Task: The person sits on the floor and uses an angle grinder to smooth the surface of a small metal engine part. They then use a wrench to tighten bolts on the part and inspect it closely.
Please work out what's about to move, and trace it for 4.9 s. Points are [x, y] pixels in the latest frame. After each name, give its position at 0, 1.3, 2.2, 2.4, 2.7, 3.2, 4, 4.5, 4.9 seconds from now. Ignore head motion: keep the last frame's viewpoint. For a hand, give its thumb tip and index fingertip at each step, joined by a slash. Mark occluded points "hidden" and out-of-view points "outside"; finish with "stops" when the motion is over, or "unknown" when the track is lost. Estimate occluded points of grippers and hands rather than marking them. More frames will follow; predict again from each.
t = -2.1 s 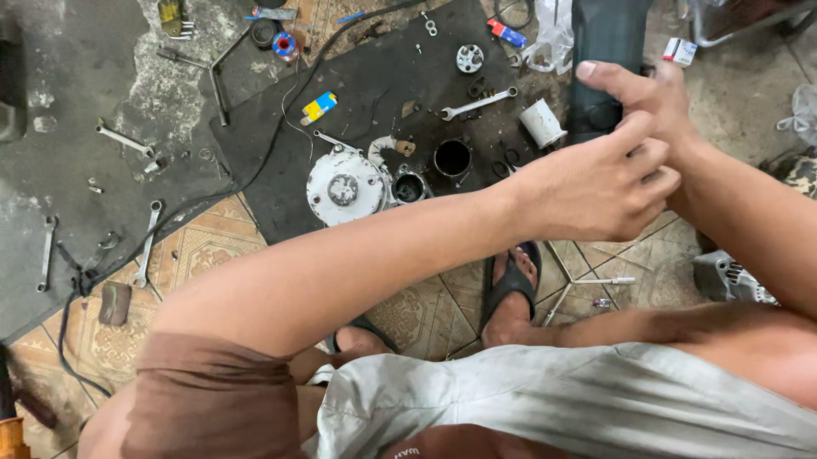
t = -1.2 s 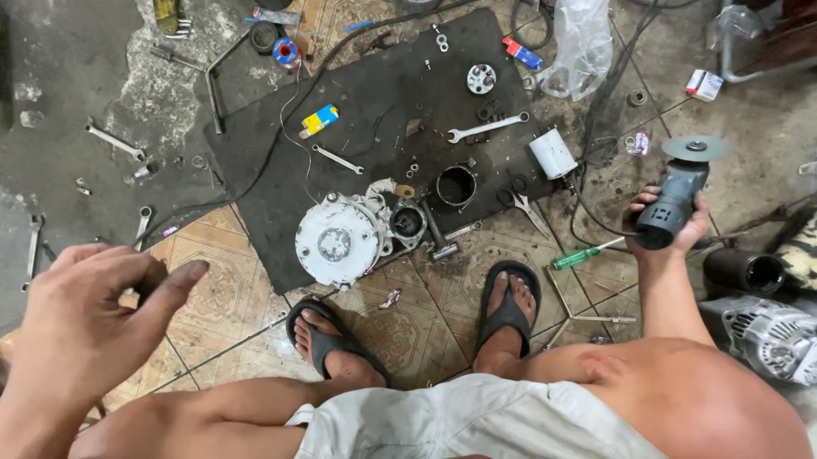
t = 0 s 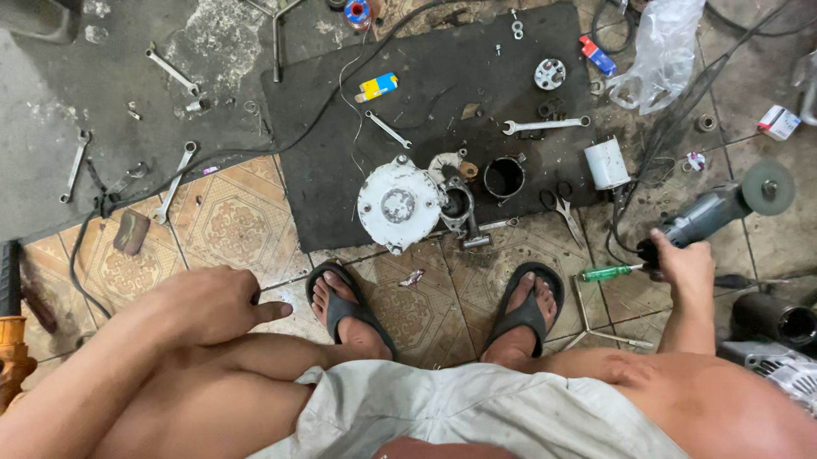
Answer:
blue-grey angle grinder: [712, 214] [740, 271] stops
white starter motor housing: [402, 204] [402, 204] [402, 204] [401, 229] [412, 220] [380, 211] [368, 196] stops
white cylindrical solenoid body: [608, 164] [608, 164] [608, 164] [608, 164] [608, 164] [608, 164] [608, 164] [595, 158] [591, 116]
left hand: [286, 313]/[239, 317] [284, 357]/[278, 306] [279, 334]/[294, 283] [289, 331]/[294, 274] [280, 322]/[291, 267] [312, 317]/[311, 256] [349, 292]/[344, 244] [341, 288]/[344, 236] [347, 280]/[352, 237]
right hand: [653, 231]/[664, 247] [559, 166]/[568, 139] [423, 232]/[354, 194] [451, 260]/[376, 219] [470, 262]/[407, 214] [426, 233]/[351, 180] [493, 156]/[480, 82] [570, 162]/[607, 141] [567, 128]/[606, 83]

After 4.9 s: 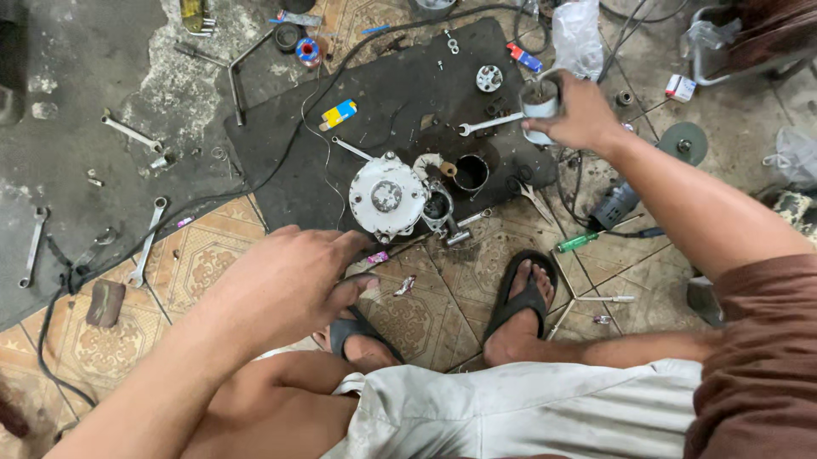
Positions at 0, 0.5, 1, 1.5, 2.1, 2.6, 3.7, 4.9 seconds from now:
white cylindrical solenoid body: [540, 110] [530, 185] [450, 241] [430, 248] [465, 296] [472, 298] [514, 92] [497, 148]
left hand: [366, 289]/[360, 251] [464, 251]/[444, 92] [467, 275]/[475, 168] [434, 288]/[453, 199] [441, 320]/[477, 236] [450, 318]/[476, 246] [403, 251]/[373, 146] [393, 294]/[386, 243]
right hand: [522, 124]/[545, 80] [540, 213]/[521, 121] [502, 285]/[455, 163] [506, 210]/[475, 175] [527, 284]/[474, 257] [521, 274]/[479, 247] [503, 117]/[517, 50] [500, 104]/[470, 79]

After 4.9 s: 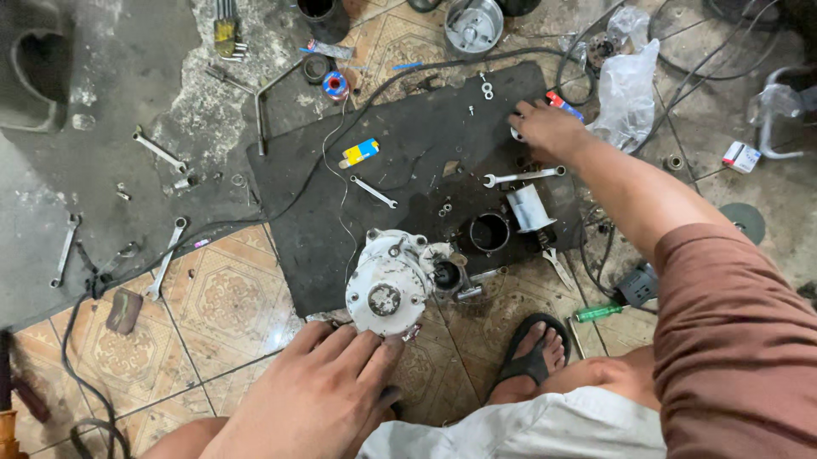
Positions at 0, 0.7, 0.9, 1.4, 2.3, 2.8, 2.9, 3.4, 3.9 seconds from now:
round white solenoid cap with terminal bolts: [520, 129] [407, 313] [414, 316] [428, 360] [440, 374] [437, 356] [441, 338] [279, 292] [100, 345]
left hand: [391, 403]/[390, 345] [429, 365]/[372, 250] [420, 368]/[398, 265] [423, 419]/[407, 321] [425, 434]/[419, 351] [425, 420]/[415, 323] [420, 407]/[443, 296] [224, 347]/[303, 256] outside/[159, 305]
right hand: [540, 153]/[512, 122] [450, 344]/[412, 285] [456, 350]/[436, 309] [472, 344]/[452, 297] [494, 351]/[466, 312] [489, 352]/[470, 299] [482, 336]/[472, 281] [531, 179]/[521, 132] [543, 157]/[549, 127]

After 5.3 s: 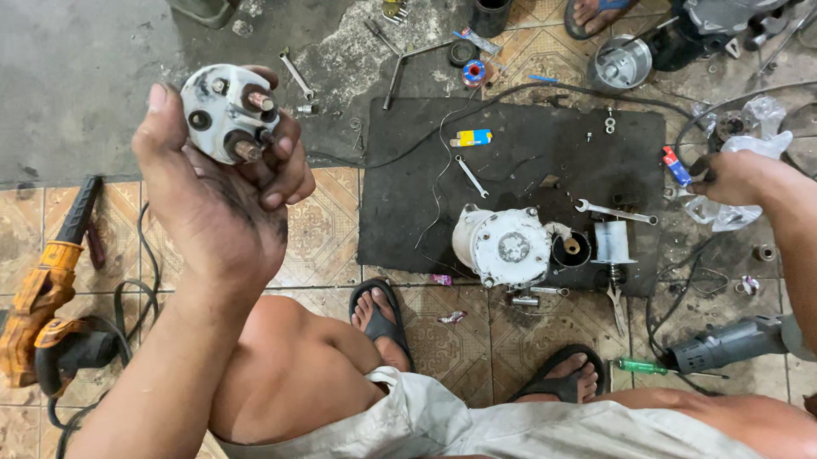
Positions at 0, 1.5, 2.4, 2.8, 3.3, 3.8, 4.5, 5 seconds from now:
round white solenoid cap with terminal bolts: [230, 113] [353, 150] [358, 158] [361, 160] [399, 161] [388, 173] [387, 175] [389, 180]
left hand: [143, 89]/[270, 89] [296, 109]/[380, 132] [305, 117]/[383, 130] [311, 119]/[390, 130] [352, 118]/[430, 131] [344, 131]/[416, 143] [345, 134]/[414, 150] [351, 138]/[417, 157]
right hand: [681, 193]/[690, 174] [742, 206]/[753, 181] [740, 207]/[747, 182] [746, 205]/[756, 184] [797, 83]/outside [803, 105]/outside [788, 140]/outside outside

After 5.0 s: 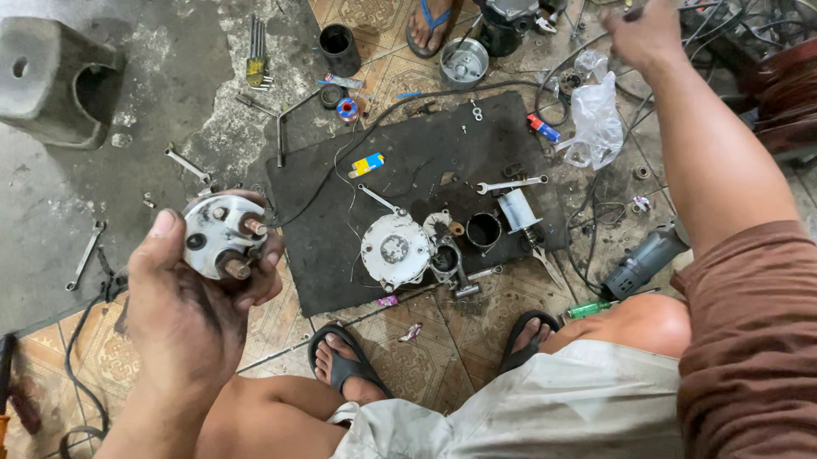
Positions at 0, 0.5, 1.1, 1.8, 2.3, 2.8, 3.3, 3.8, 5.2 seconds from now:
round white solenoid cap with terminal bolts: [223, 237] [283, 232] [363, 287] [405, 244] [413, 284] [456, 403] [456, 385] [457, 400] [449, 372]
long offset ring wrench: hidden hidden [589, 188] [505, 283] [512, 329] [563, 444] [550, 425] [565, 415] [502, 443]
left hand: [162, 215]/[247, 208] [239, 206]/[300, 206] [327, 250]/[384, 274] [380, 218]/[431, 214] [403, 245]/[436, 257] [445, 350]/[480, 382] [449, 345]/[468, 367] [459, 368]/[470, 389] [435, 348]/[455, 355]

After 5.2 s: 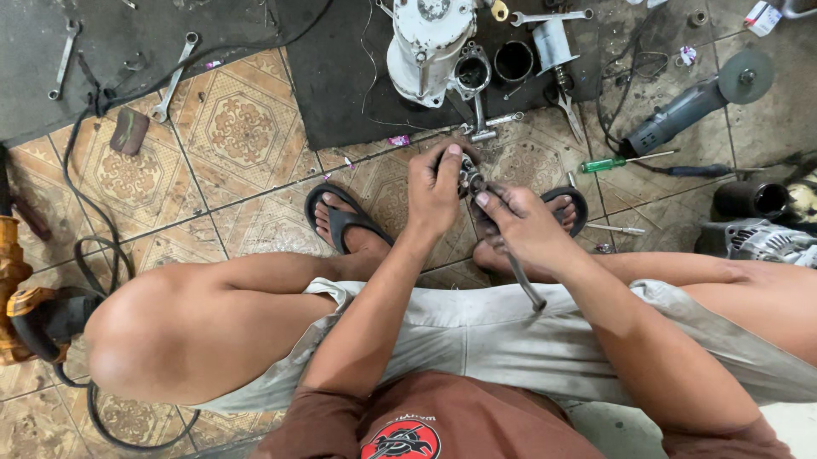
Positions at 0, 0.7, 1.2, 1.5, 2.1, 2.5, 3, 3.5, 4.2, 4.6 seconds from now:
round white solenoid cap with terminal bolts: [466, 176] [475, 203] [466, 168] [462, 170] [479, 204] [474, 172] [473, 181] [466, 166] [473, 179] [465, 169]
long offset ring wrench: [507, 247] [581, 177] [512, 241] [503, 256] [586, 156] [519, 240] [540, 224] [541, 217] [546, 196] [578, 170]
left hand: [455, 148]/[474, 161] [481, 174]/[472, 192] [455, 137]/[477, 150] [449, 142]/[473, 153] [494, 169]/[489, 184] [467, 137]/[487, 156] [474, 147]/[485, 173] [459, 136]/[478, 153] [470, 148]/[476, 164] [459, 135]/[475, 162]
right hand: [478, 200]/[480, 214] [496, 244]/[516, 216] [487, 198]/[485, 205] [488, 197]/[484, 208] [498, 234]/[513, 208] [495, 197]/[495, 202] [491, 220]/[494, 196] [498, 198]/[497, 194] [487, 220]/[493, 186] [505, 209]/[505, 172]

